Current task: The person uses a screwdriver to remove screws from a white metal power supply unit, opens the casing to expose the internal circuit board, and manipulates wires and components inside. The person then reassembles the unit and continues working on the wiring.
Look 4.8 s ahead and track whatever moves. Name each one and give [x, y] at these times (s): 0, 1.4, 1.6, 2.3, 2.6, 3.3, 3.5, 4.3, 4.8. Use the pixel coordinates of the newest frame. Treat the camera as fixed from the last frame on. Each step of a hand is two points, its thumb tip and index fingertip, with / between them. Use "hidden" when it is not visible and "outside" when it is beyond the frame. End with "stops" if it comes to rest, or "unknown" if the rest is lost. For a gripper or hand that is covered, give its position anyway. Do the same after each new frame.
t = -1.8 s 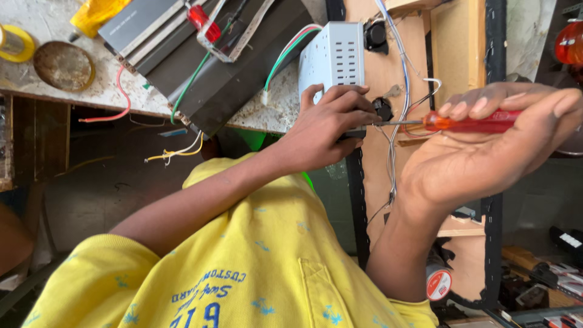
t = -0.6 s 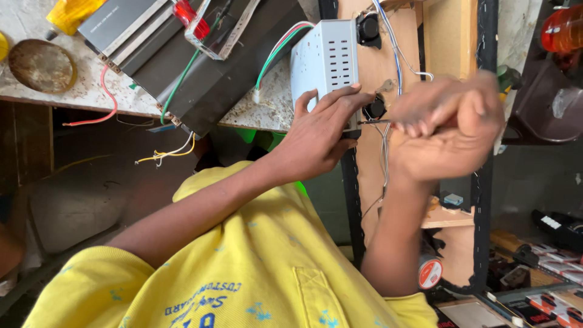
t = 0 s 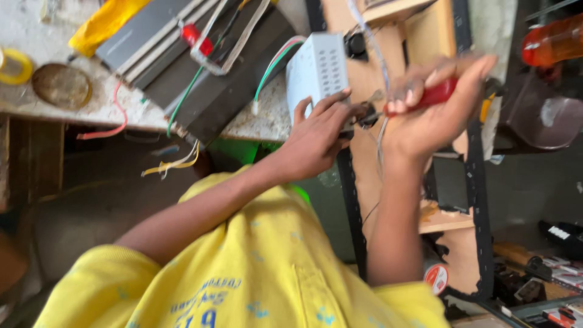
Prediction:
red-handled screwdriver: [419, 98] [430, 140] [421, 141] [444, 125] [435, 121] [456, 126] [467, 134] [416, 161] [411, 160]
white metal power supply unit: [319, 82] [346, 111] [344, 118] [350, 103] [349, 104] [349, 102] [347, 102] [346, 114] [346, 114]
left hand: [344, 143]/[363, 111] [378, 144]/[382, 134] [381, 143]/[384, 136] [369, 145]/[387, 131] [372, 146]/[386, 132] [374, 143]/[388, 131] [371, 139]/[386, 132] [390, 160]/[396, 143] [392, 148]/[387, 140]
right hand: [501, 64]/[438, 89] [496, 122]/[437, 127] [503, 122]/[447, 122] [513, 114]/[467, 98] [504, 110]/[456, 99] [537, 112]/[482, 113] [563, 114]/[507, 113] [460, 125]/[424, 145] [448, 123]/[419, 140]

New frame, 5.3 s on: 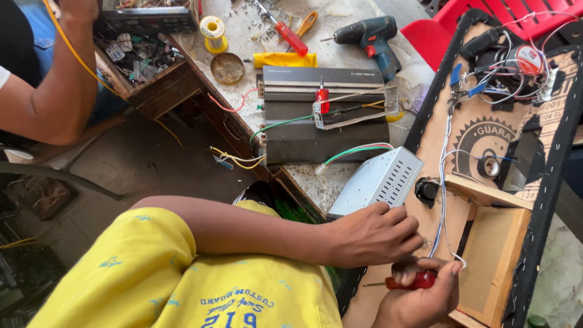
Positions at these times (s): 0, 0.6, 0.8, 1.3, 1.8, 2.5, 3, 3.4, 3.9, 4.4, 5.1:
red-handled screwdriver: [406, 282] [385, 273] [386, 259] [364, 279] [390, 229] [388, 207] [393, 204] [389, 204] [365, 201] [394, 201] [408, 200]
white metal power supply unit: [378, 187] [378, 187] [378, 187] [354, 201] [384, 196] [378, 181] [373, 181] stops
left hand: [397, 249]/[401, 237] [302, 105]/[303, 91] [327, 125]/[318, 112] [328, 188]/[321, 162] [346, 188]/[348, 191] [355, 222]/[359, 209] [355, 224]/[357, 213] [355, 226]/[355, 213] [353, 219]/[365, 185] [355, 218]/[356, 202] [355, 220]/[355, 206]
right hand: [465, 269]/[426, 270] [411, 244]/[402, 229] [384, 236]/[387, 218] [381, 235]/[373, 225] [384, 204]/[394, 206] [460, 201]/[430, 221] [462, 179]/[428, 209] [463, 182]/[429, 209] [421, 178]/[391, 207] [452, 186]/[417, 200] [483, 185]/[439, 201]

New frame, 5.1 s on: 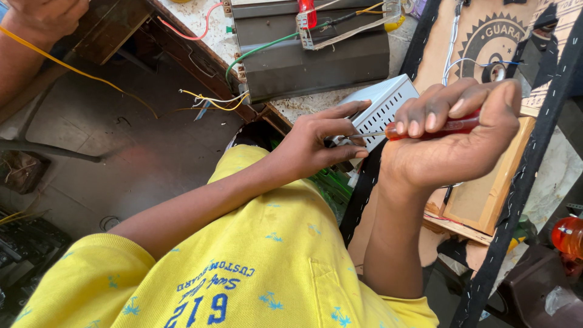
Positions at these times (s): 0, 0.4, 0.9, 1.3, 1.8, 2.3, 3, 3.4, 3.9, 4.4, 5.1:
red-handled screwdriver: [424, 128] [418, 132] [398, 126] [359, 120] [358, 124] [358, 128] [404, 146] [402, 145] [411, 128] [390, 119] [421, 135]
white metal power supply unit: [375, 115] [376, 115] [366, 110] [362, 106] [361, 109] [357, 116] [356, 111] [365, 111] [373, 107] [365, 113] [366, 113]
left hand: [359, 157]/[358, 142] [360, 159]/[362, 136] [357, 169]/[358, 99] [357, 167]/[359, 96] [357, 169]/[360, 97] [357, 173]/[360, 101] [344, 175]/[370, 117] [342, 172]/[355, 143] [340, 172]/[354, 141] [341, 174]/[353, 144] [337, 162]/[324, 100]
right hand: [519, 99]/[462, 124] [503, 104]/[452, 125] [461, 98]/[420, 124] [428, 90]/[399, 122] [431, 71]/[402, 112] [421, 99]/[395, 129] [496, 94]/[411, 159] [507, 120]/[411, 154] [498, 141]/[442, 136] [437, 107]/[442, 100] [524, 141]/[473, 129]

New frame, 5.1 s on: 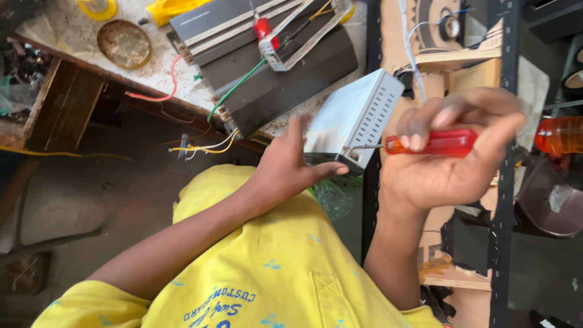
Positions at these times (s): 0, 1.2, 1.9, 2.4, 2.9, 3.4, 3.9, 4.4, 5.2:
red-handled screwdriver: [424, 143] [402, 161] [437, 165] [445, 159] [443, 170] [450, 175] [444, 179] [439, 186] [432, 213]
white metal power supply unit: [352, 120] [362, 119] [359, 122] [359, 122] [353, 123] [348, 124] [352, 123] [347, 128] [336, 117]
left hand: [342, 173]/[308, 119] [346, 157]/[361, 147] [334, 159]/[336, 148] [357, 150]/[340, 142] [338, 158]/[345, 144] [355, 155]/[330, 145] [356, 149]/[331, 147] [327, 102]/[304, 108] [346, 149]/[364, 83]
right hand: [515, 132]/[467, 127] [509, 122]/[439, 138] [559, 148]/[483, 146] [553, 143]/[487, 143] [537, 154]/[488, 156] [541, 162]/[490, 165] [561, 170]/[491, 165] [551, 176]/[482, 171] [450, 208]/[489, 210]

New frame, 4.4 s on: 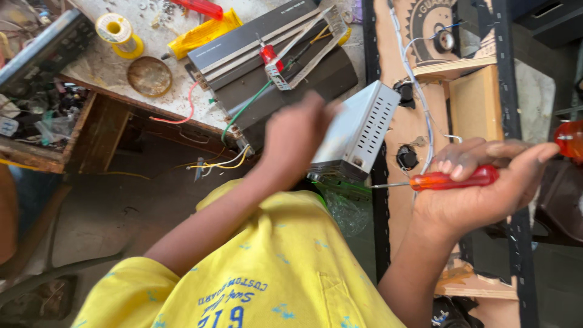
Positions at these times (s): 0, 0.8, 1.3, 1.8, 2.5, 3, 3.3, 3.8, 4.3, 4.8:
red-handled screwdriver: [444, 180] [447, 214] [406, 272] [377, 272] [375, 214] [369, 203] [369, 202] [369, 205] [372, 207] [371, 213]
white metal power supply unit: [353, 133] [342, 124] [384, 128] [362, 103] [373, 111] stops
left hand: [333, 110]/[312, 118] [355, 154]/[368, 91] [379, 135]/[431, 121] [360, 167]/[379, 136] [379, 170]/[385, 142] [373, 167]/[381, 141] [374, 165]/[381, 140] [376, 166]/[384, 141] [376, 166]/[386, 141] [366, 172]/[381, 143]
right hand: [552, 163]/[485, 164] [465, 208]/[505, 207] [428, 256]/[455, 243] [393, 266]/[387, 260] [369, 213]/[375, 197] [371, 208]/[366, 191] [373, 209]/[363, 195] [374, 210]/[364, 195] [377, 211]/[366, 196] [379, 209]/[354, 203]

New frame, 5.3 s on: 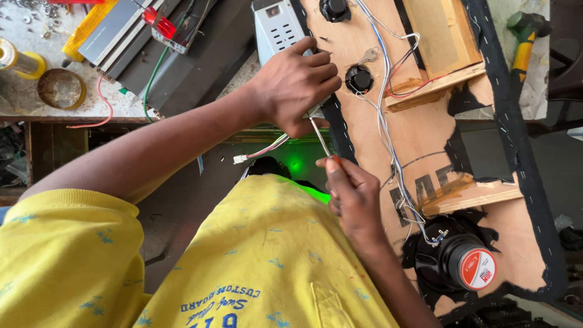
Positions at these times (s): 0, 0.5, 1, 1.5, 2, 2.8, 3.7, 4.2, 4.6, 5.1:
red-handled screwdriver: [333, 164] [339, 163] [331, 164] [334, 169] [340, 169] [337, 165] [340, 162] [333, 161] [339, 169] [349, 175]
white metal power supply unit: [285, 55] [285, 52] [284, 54] [285, 52] [284, 50] [294, 48] [293, 42] [291, 51] [293, 71] [284, 64]
left hand: [317, 127]/[319, 90] [316, 125]/[316, 92] [319, 127]/[316, 92] [321, 127]/[316, 91] [321, 122]/[317, 90] [303, 114]/[319, 86] [302, 105]/[314, 99] [298, 123]/[316, 109] [300, 117]/[314, 108] [299, 116]/[303, 105]
right hand: [331, 165]/[318, 165] [331, 162]/[339, 148] [339, 158]/[332, 169] [329, 166]/[329, 171] [336, 159]/[347, 160] [336, 163]/[329, 170] [330, 157]/[348, 156] [330, 164]/[329, 165] [329, 161]/[336, 163] [351, 174]/[342, 175]

